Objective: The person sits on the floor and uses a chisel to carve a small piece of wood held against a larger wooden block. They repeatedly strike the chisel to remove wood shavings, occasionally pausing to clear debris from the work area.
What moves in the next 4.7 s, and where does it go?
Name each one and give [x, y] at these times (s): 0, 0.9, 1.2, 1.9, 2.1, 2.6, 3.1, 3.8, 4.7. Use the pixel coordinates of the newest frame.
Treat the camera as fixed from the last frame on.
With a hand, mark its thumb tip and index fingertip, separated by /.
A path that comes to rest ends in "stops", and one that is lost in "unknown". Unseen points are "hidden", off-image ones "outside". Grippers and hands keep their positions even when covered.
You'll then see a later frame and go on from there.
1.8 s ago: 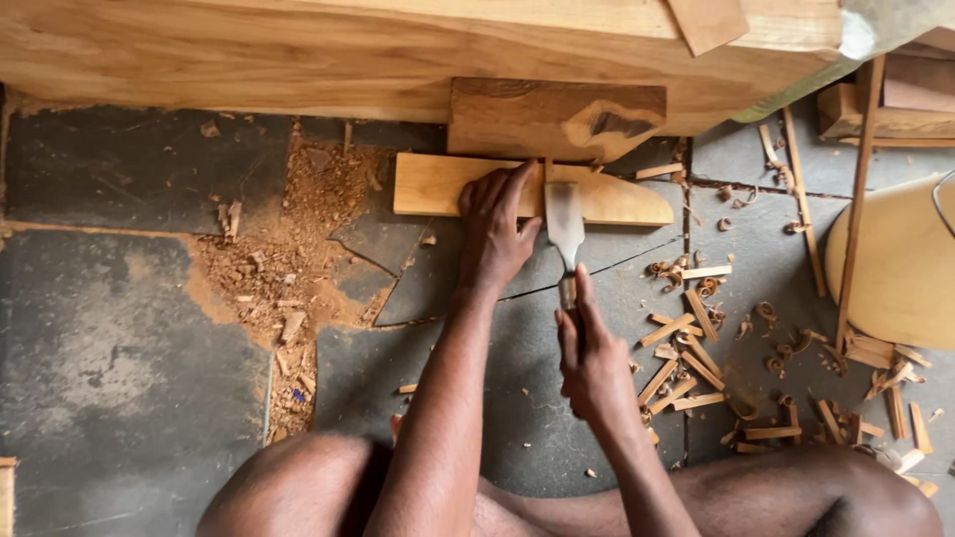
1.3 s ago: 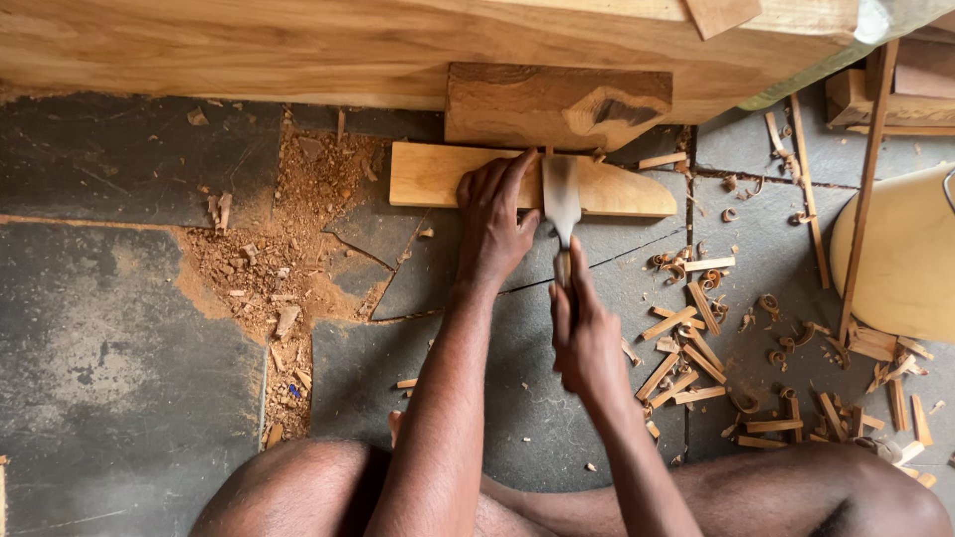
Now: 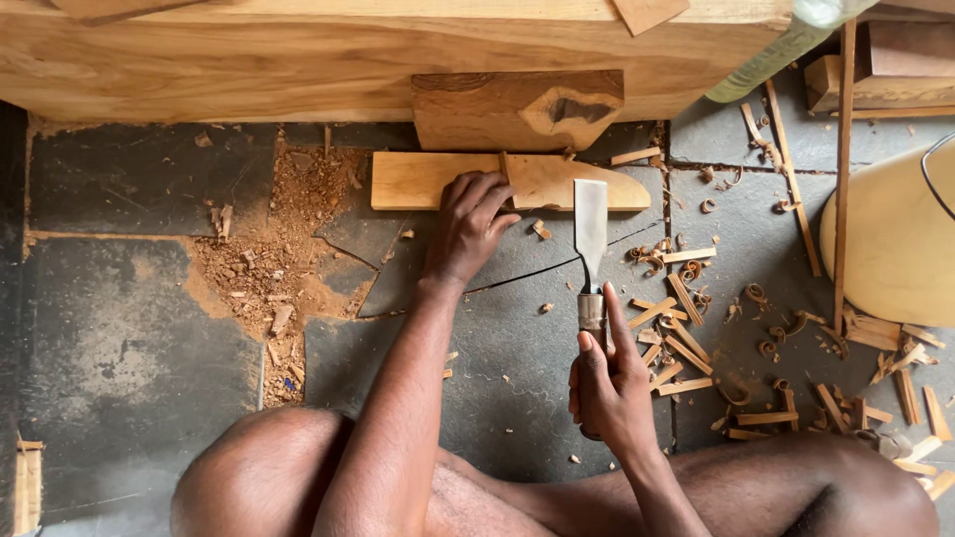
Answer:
wide chisel with wooden handle: [591, 289] [729, 306] [700, 338] [643, 315] [625, 308] [614, 308] [589, 297] [558, 294] [553, 298]
small thin wooden strip: [506, 178] [597, 248] [606, 253] [535, 192] [523, 181] [518, 180] [522, 177] stops
left hand: [517, 213]/[511, 191] [604, 273]/[600, 225] [610, 270]/[607, 254] [534, 185]/[539, 190] [521, 206]/[522, 194] [515, 219]/[516, 184] [523, 208]/[523, 184] stops
right hand: [583, 341]/[612, 288] [749, 393]/[725, 347] [723, 411]/[691, 377] [636, 381]/[628, 343] [626, 378]/[607, 338] [598, 362]/[629, 292] [576, 361]/[610, 293] [552, 340]/[573, 284] [547, 345]/[567, 290]

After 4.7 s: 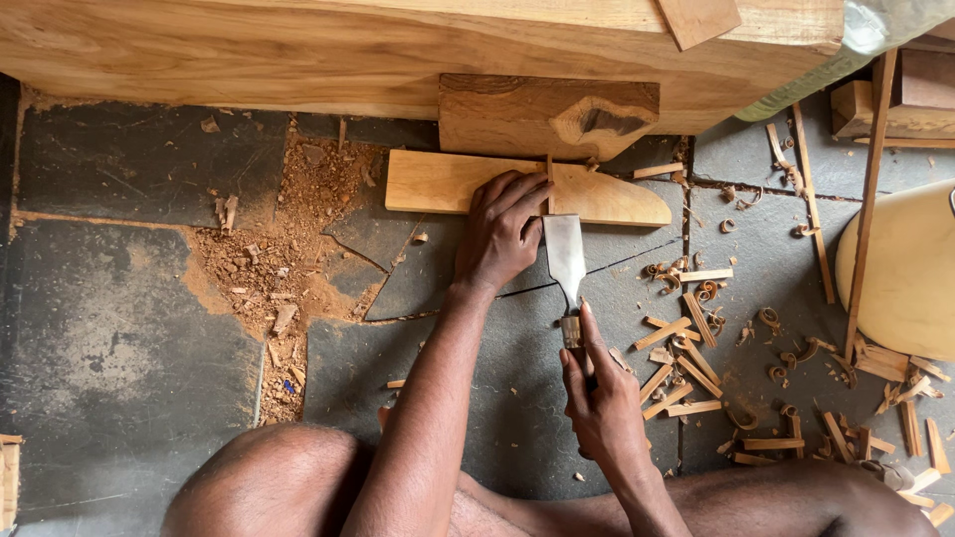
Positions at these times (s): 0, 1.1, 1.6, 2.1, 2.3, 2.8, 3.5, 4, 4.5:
wide chisel with wooden handle: [571, 310] [563, 309] [563, 309] [557, 245] [569, 274] [604, 307] [585, 307] [575, 311] [569, 311]
small thin wooden strip: [551, 183] [551, 181] [548, 181] [548, 194] [548, 199] [549, 211] [549, 186] stops
left hand: [540, 219]/[546, 183] [537, 216]/[550, 178] [573, 245]/[494, 159] [562, 229]/[494, 157] [553, 230]/[501, 170] [549, 245]/[546, 199] [547, 227]/[545, 185] [541, 223]/[543, 182] [537, 222]/[544, 179]
right hand: [564, 359]/[587, 304] [554, 352]/[579, 300] [554, 346]/[573, 296] [548, 291]/[570, 253] [556, 315]/[581, 270] [590, 353]/[616, 302] [576, 354]/[597, 296] [568, 354]/[583, 302] [561, 352]/[580, 299]

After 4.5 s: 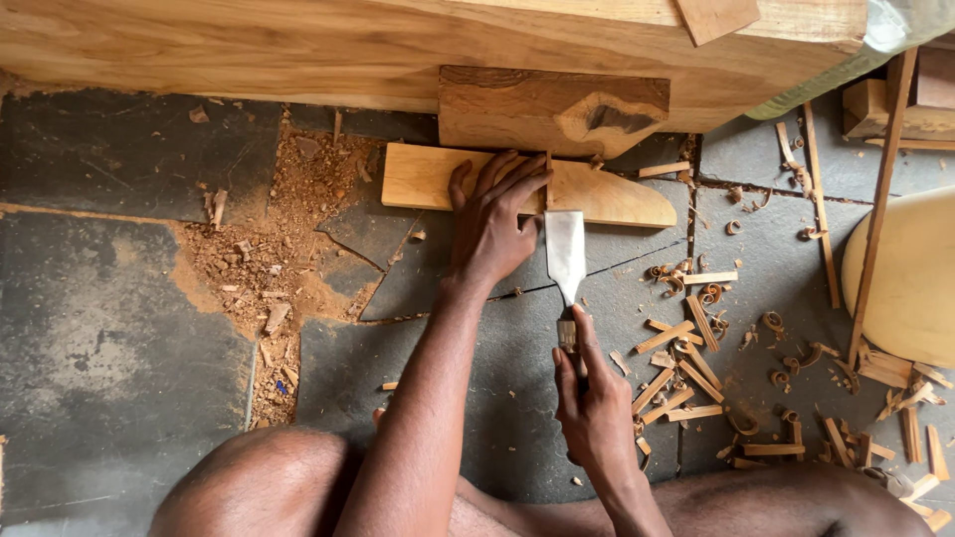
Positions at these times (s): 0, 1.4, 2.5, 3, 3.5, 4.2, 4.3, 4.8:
wide chisel with wooden handle: [569, 313] [563, 262] [625, 303] [584, 301] [574, 303] [568, 304] [565, 300] [564, 276]
left hand: [536, 219]/[545, 175] [569, 205]/[498, 151] [544, 208]/[546, 180] [548, 216]/[548, 178] [545, 215]/[547, 178] [569, 236]/[497, 145] [570, 234]/[497, 143] [568, 196]/[506, 144]
right hand: [560, 355]/[580, 301] [558, 303]/[578, 260] [603, 365]/[649, 301] [572, 357]/[600, 297] [564, 358]/[588, 293] [559, 350]/[581, 294] [555, 341]/[579, 283] [554, 319]/[576, 262]

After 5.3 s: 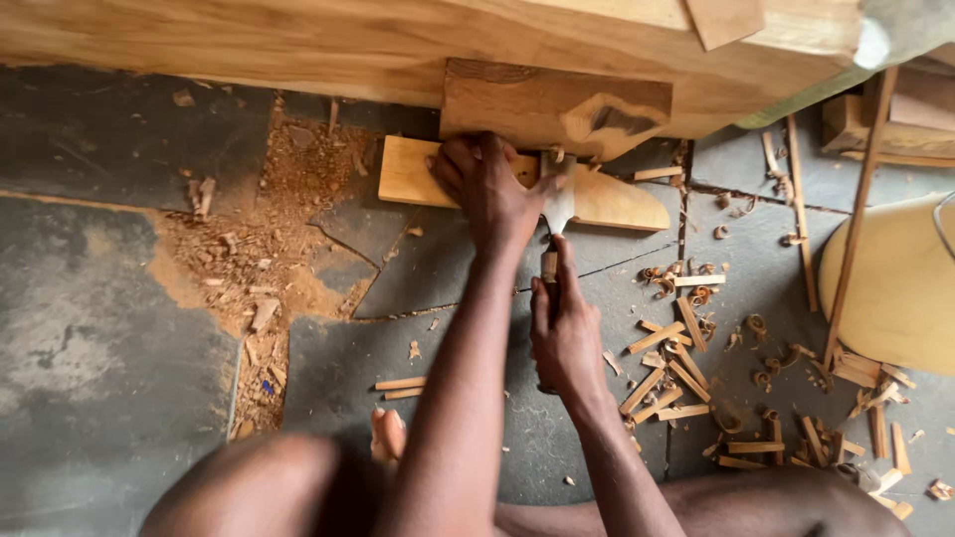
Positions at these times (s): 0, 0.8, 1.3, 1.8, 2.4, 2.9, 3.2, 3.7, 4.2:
wide chisel with wooden handle: [554, 245] [643, 321] [618, 310] [611, 310] [609, 309] [588, 310] [570, 308] [569, 305] [561, 287]
small thin wooden strip: [562, 176] [571, 176] [580, 198] [561, 196] [556, 188] [554, 177] stops
left hand: [563, 175]/[509, 153] [569, 190]/[557, 179] [588, 205]/[564, 201] [566, 205]/[546, 201] [561, 194]/[543, 193] [565, 186]/[543, 186] [565, 183]/[544, 187] [567, 244]/[481, 141] [565, 216]/[454, 141]
right hand: [541, 285]/[565, 231] [622, 367]/[657, 316] [601, 354]/[631, 303] [594, 354]/[622, 305] [591, 353]/[622, 302] [575, 358]/[600, 302] [558, 353]/[585, 295] [558, 347]/[582, 294] [550, 327]/[573, 275]

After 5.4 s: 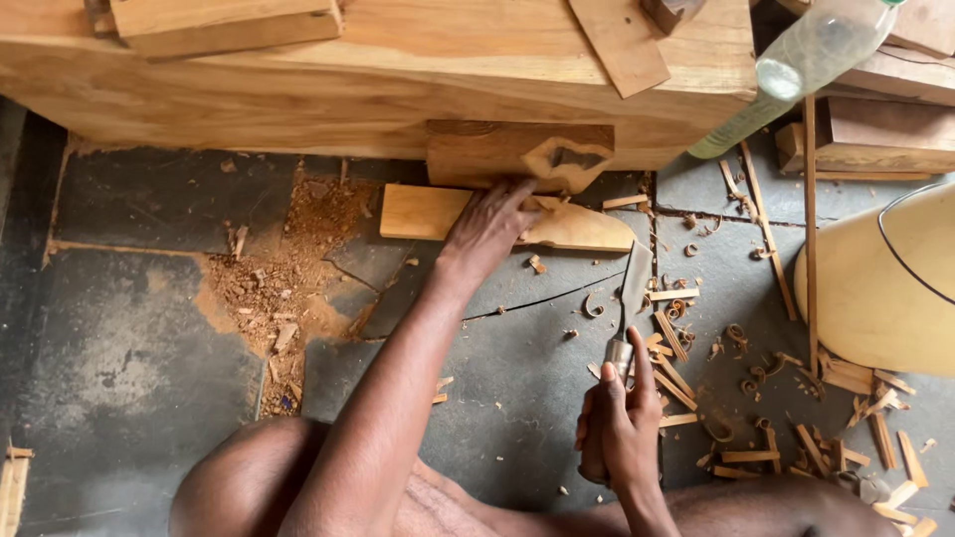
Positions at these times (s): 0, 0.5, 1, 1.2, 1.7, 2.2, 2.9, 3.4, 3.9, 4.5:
wide chisel with wooden handle: [621, 336] [622, 327] [612, 328] [584, 329] [561, 324] [560, 325] [533, 318] [526, 321] [534, 314] [527, 288]
small thin wooden strip: hidden [551, 220] [544, 237] [518, 227] [516, 219] [516, 218] [524, 209] [519, 200] stops
left hand: [523, 214]/[550, 196] [548, 212]/[548, 217] [538, 229]/[536, 220] [516, 218]/[514, 215] [512, 209]/[503, 205] [510, 218]/[502, 209] [519, 211]/[513, 212] [516, 211]/[510, 207] [537, 267]/[470, 182] [538, 233]/[460, 178]
right hand: [604, 368]/[631, 326] [608, 361]/[635, 319] [595, 366]/[624, 322] [570, 368]/[599, 319] [550, 366]/[573, 317] [548, 364]/[571, 315] [523, 351]/[549, 306] [514, 356]/[541, 309] [524, 343]/[546, 298] [520, 319]/[542, 277]

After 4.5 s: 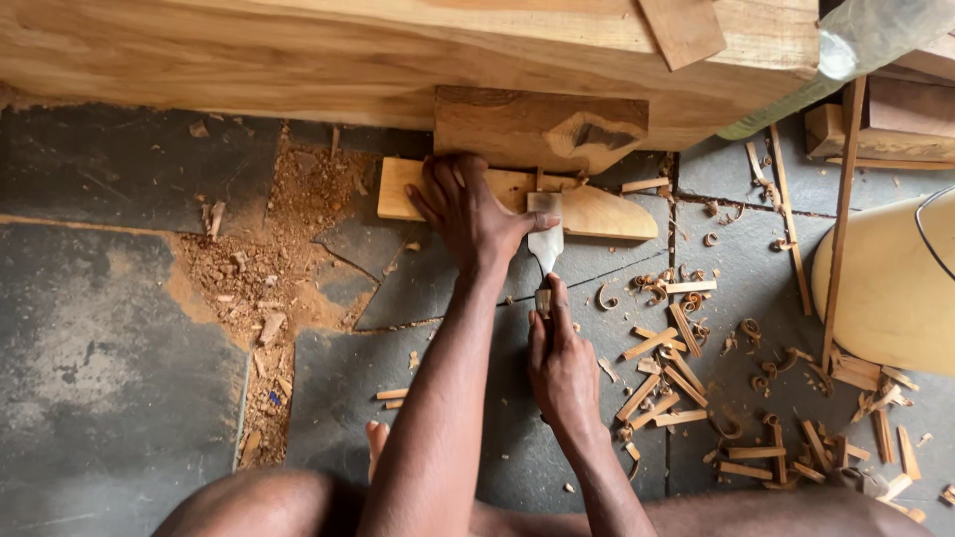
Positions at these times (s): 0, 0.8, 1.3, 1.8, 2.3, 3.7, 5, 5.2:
wide chisel with wooden handle: [545, 283] [653, 273] [666, 336] [642, 332] [569, 320] [564, 317] [557, 258] [557, 255]
small thin wooden strip: [539, 182] [539, 182] [546, 205] [546, 207] [550, 199] [551, 197] hidden hidden
left hand: [556, 221]/[470, 156] [513, 178]/[482, 173] [533, 213]/[524, 203] [534, 207]/[530, 207] [543, 202]/[528, 207] [538, 201]/[523, 205] [567, 199]/[478, 154] [563, 197]/[497, 154]
right hand: [536, 318]/[561, 271] [622, 313]/[658, 271] [651, 378]/[677, 331] [626, 375]/[655, 326] [561, 359]/[580, 308] [556, 357]/[576, 307] [548, 289]/[575, 244] [550, 287]/[582, 240]

